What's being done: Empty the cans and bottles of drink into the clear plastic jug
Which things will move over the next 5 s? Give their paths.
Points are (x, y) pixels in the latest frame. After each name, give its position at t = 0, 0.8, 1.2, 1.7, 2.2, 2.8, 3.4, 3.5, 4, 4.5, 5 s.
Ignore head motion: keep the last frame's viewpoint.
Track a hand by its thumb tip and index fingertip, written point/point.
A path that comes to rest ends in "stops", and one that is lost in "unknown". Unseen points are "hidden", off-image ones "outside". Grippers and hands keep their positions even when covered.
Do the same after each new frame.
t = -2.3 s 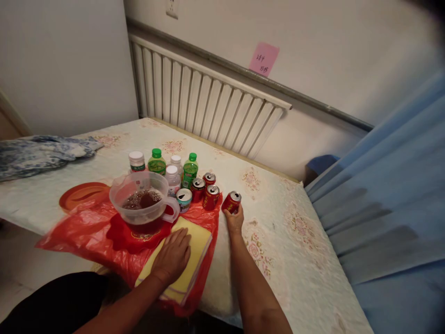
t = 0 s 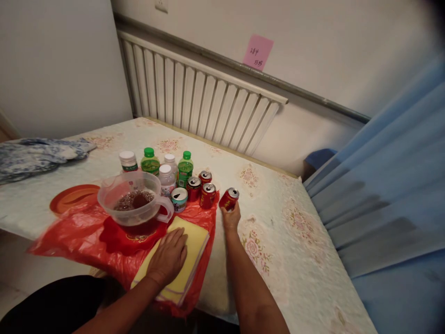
red drink can: (207, 196) (207, 196) (208, 194) (212, 203) (215, 255) (205, 267) (196, 279) (195, 279) (195, 282) (193, 285) (191, 285)
left hand: (184, 246)/(188, 236) (183, 246)/(188, 236) (182, 247)/(188, 237) (183, 247)/(188, 237) (182, 248)/(188, 239) (190, 298)/(193, 259) (186, 320)/(193, 275) (185, 321)/(193, 275) (188, 324)/(194, 276) (187, 324)/(194, 276) (183, 324)/(192, 278)
right hand: (223, 207)/(231, 199) (218, 210)/(227, 201) (202, 196)/(216, 183) (208, 206)/(222, 191) (212, 269)/(229, 240) (202, 293)/(221, 254) (194, 311)/(208, 265) (194, 311)/(208, 265) (194, 311)/(208, 266) (192, 311)/(205, 267) (189, 311)/(201, 266)

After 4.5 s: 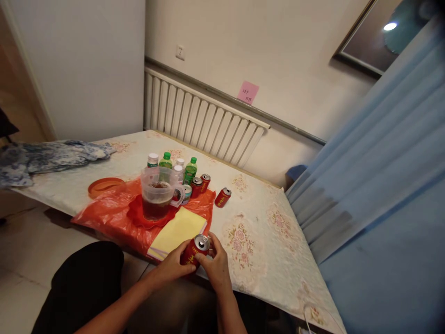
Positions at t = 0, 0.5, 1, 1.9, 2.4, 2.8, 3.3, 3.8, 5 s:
red drink can: (196, 250) (194, 251) (193, 251) (193, 251) (194, 251) (194, 253) (195, 255) (194, 252) (164, 243)
left hand: (193, 267)/(198, 241) (191, 267)/(196, 244) (190, 268)/(195, 243) (188, 268)/(194, 242) (191, 270)/(196, 242) (190, 271)/(196, 242) (191, 274)/(198, 244) (191, 270)/(197, 239) (161, 256)/(168, 229)
right hand: (198, 255)/(207, 231) (196, 257)/(203, 233) (195, 259)/(203, 232) (194, 260)/(203, 231) (197, 260)/(205, 232) (197, 259)/(205, 233) (199, 258)/(206, 233) (198, 260)/(205, 233) (185, 190)/(182, 192)

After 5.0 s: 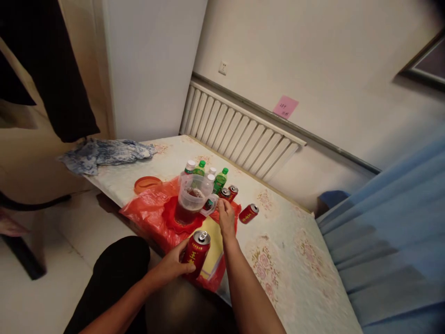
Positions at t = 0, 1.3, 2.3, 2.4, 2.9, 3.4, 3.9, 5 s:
red drink can: (196, 252) (183, 212) (189, 207) stops
clear plastic jug: (193, 198) (219, 199) (217, 211) (216, 211) stops
left hand: (195, 267)/(200, 237) (184, 221)/(181, 203) (188, 217)/(188, 200) stops
right hand: (220, 201)/(216, 202) (245, 189)/(246, 201) (236, 194)/(244, 208) (235, 194)/(243, 207) (231, 194)/(241, 205) (229, 193)/(240, 204) stops

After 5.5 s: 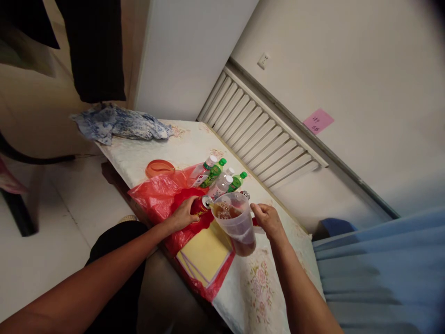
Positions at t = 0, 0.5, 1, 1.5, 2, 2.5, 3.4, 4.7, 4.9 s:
red drink can: (201, 206) (201, 206) (201, 207) (201, 206) (200, 207) (200, 207) (202, 206) (185, 202) (187, 204)
clear plastic jug: (235, 222) (235, 222) (235, 221) (234, 221) (233, 221) (233, 221) (231, 222) (213, 194) (213, 194)
left hand: (198, 217)/(200, 198) (197, 217)/(200, 198) (197, 217)/(199, 198) (197, 217)/(200, 199) (197, 217)/(199, 199) (197, 218)/(200, 200) (199, 217)/(201, 198) (187, 213)/(184, 192) (189, 215)/(186, 193)
right hand: (250, 204)/(260, 217) (250, 204)/(259, 217) (249, 204)/(258, 217) (248, 204)/(258, 216) (247, 204)/(257, 216) (247, 203)/(256, 216) (251, 206)/(256, 221) (234, 201)/(229, 211) (234, 204)/(228, 207)

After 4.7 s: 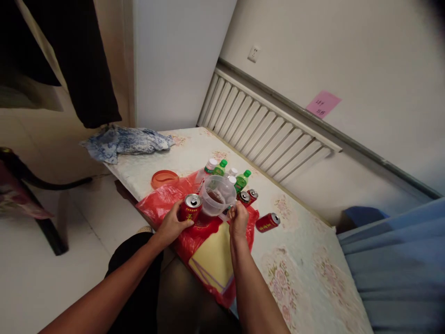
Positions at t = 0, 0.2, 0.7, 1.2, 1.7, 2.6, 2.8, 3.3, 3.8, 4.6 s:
red drink can: (190, 209) (192, 211) (210, 226) (225, 240) (229, 244) (233, 247) (235, 245) (237, 242) (242, 253) (271, 259)
left hand: (192, 219)/(187, 199) (195, 222)/(190, 200) (210, 237)/(205, 213) (223, 254)/(221, 227) (222, 258)/(222, 230) (230, 264)/(228, 237) (233, 265)/(231, 236) (233, 261)/(233, 236) (237, 275)/(239, 243) (237, 252)/(238, 238)
right hand: (238, 202)/(235, 212) (239, 205)/(234, 209) (219, 238)/(225, 225) (222, 251)/(231, 227) (222, 257)/(231, 232) (228, 257)/(236, 234) (231, 259)/(238, 235) (233, 268)/(236, 243) (236, 268)/(246, 245) (265, 261)/(273, 251)

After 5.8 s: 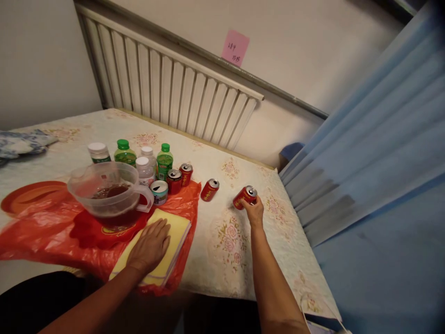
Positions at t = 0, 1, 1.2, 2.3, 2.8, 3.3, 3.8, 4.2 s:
red drink can: (245, 198) (221, 199) (220, 199) (221, 197) (221, 197) (221, 197) (221, 197) hidden
red drink can: (186, 174) (186, 174) (186, 174) (186, 174) (186, 174) (184, 174) (188, 174) (192, 187)
right hand: (241, 200)/(248, 195) (217, 201)/(223, 193) (217, 202)/(224, 192) (203, 200)/(208, 193) (189, 178)/(194, 170) (183, 173)/(188, 163) (187, 173)/(192, 162) (194, 187)/(202, 172)

